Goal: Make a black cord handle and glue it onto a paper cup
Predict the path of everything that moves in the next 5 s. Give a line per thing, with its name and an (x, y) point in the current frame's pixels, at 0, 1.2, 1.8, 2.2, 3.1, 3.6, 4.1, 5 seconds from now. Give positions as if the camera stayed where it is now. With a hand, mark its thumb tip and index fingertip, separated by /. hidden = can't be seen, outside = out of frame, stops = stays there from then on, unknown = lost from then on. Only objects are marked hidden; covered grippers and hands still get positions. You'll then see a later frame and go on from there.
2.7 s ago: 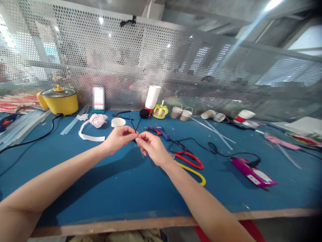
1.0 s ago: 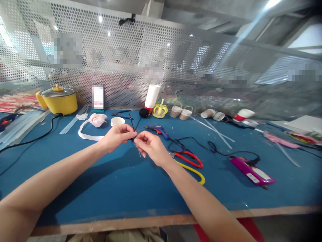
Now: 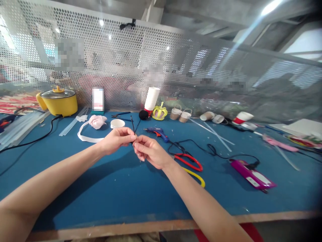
left hand: (137, 137)/(132, 139) (132, 136)/(127, 139) (131, 137)/(129, 137) (130, 135)/(128, 136) (132, 135)/(126, 138) stops
right hand: (135, 144)/(136, 145) (130, 141)/(133, 143) (128, 141)/(132, 142) (129, 139)/(131, 141) (129, 141)/(132, 143) (127, 143)/(132, 143) (129, 143)/(132, 143) (127, 141)/(131, 143)

